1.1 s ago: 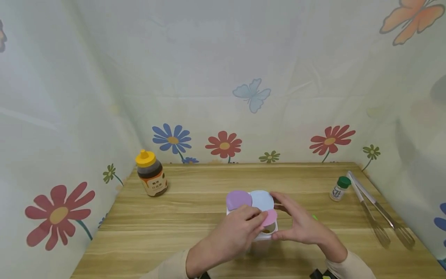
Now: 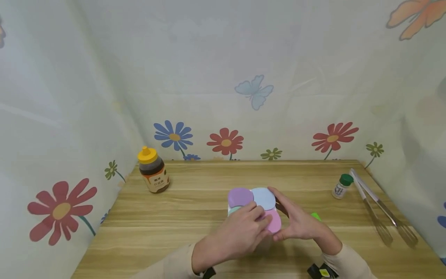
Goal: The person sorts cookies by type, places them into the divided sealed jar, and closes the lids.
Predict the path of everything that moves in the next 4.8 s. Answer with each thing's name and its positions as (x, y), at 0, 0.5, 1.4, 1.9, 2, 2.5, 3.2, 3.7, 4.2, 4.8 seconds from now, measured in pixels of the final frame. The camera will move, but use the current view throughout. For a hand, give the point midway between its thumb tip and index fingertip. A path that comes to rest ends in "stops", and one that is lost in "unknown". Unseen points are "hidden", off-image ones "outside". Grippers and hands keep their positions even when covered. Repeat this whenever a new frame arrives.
left hand: (265, 222) (266, 225) (255, 227) (239, 216) (236, 214) (230, 211) (231, 210) (233, 210) stops

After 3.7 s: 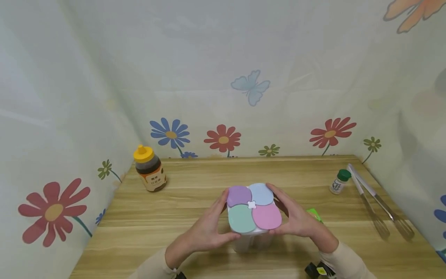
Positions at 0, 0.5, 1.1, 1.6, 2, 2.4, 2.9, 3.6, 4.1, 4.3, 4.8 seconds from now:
left hand: (231, 208) (232, 208) (234, 207) (234, 207) (234, 208) (229, 203) (229, 197) (232, 192) stops

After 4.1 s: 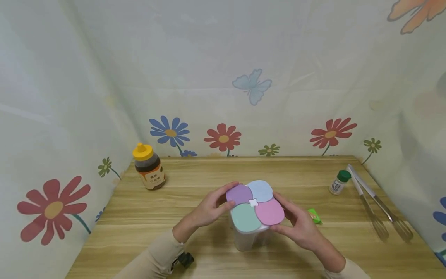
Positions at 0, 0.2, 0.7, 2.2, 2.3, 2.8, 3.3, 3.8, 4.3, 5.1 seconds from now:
left hand: (233, 190) (233, 191) (233, 193) (232, 198) (232, 198) (231, 201) (232, 202) (232, 207) (233, 210) (232, 214)
right hand: (266, 207) (267, 207) (267, 206) (266, 199) (266, 199) (264, 196) (262, 194) (260, 192) (258, 192) (255, 190)

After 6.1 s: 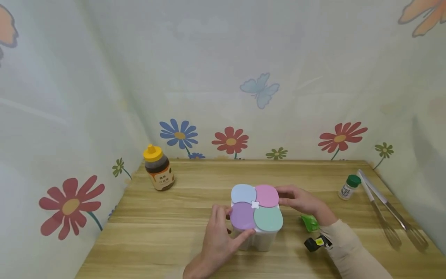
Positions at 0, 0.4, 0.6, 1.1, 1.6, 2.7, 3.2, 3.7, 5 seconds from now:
left hand: (239, 216) (239, 220) (239, 221) (242, 222) (245, 219) (260, 224) (261, 225) (262, 224) (260, 219)
right hand: (266, 195) (273, 197) (274, 199) (282, 202) (288, 205) (301, 216) (306, 218) (305, 218) (302, 220)

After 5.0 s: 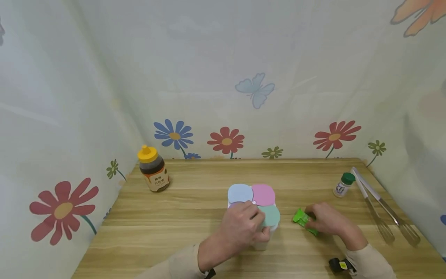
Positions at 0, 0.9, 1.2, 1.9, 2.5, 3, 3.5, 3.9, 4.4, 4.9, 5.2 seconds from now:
green wrapped cookie: (305, 221) (303, 218) (301, 213) (299, 209) (299, 208) (296, 206) (293, 205) (291, 205) (286, 205) (281, 207) (277, 208)
left hand: (258, 220) (258, 221) (258, 219) (256, 217) (256, 215) (256, 213) (252, 211) (251, 210) stops
right hand: (298, 218) (296, 215) (295, 211) (292, 208) (292, 205) (290, 202) (287, 197) (285, 199) (281, 197) (277, 200) (272, 201)

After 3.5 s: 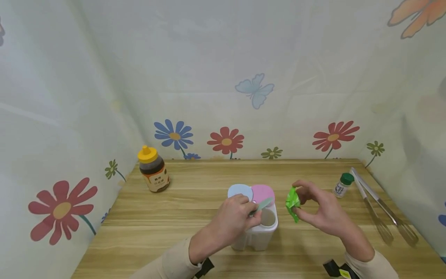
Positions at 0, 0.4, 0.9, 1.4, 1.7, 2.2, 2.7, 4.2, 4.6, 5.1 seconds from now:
green wrapped cookie: (293, 205) (291, 204) (286, 204) (281, 206) (277, 207) (271, 210) (269, 209) (264, 214) (264, 215) (260, 240)
left hand: (252, 211) (251, 209) (250, 208) (251, 207) (250, 207) (249, 207) (248, 207) (251, 201) stops
right hand: (287, 196) (285, 198) (281, 197) (277, 199) (272, 200) (268, 206) (266, 205) (260, 212) (260, 213) (262, 225)

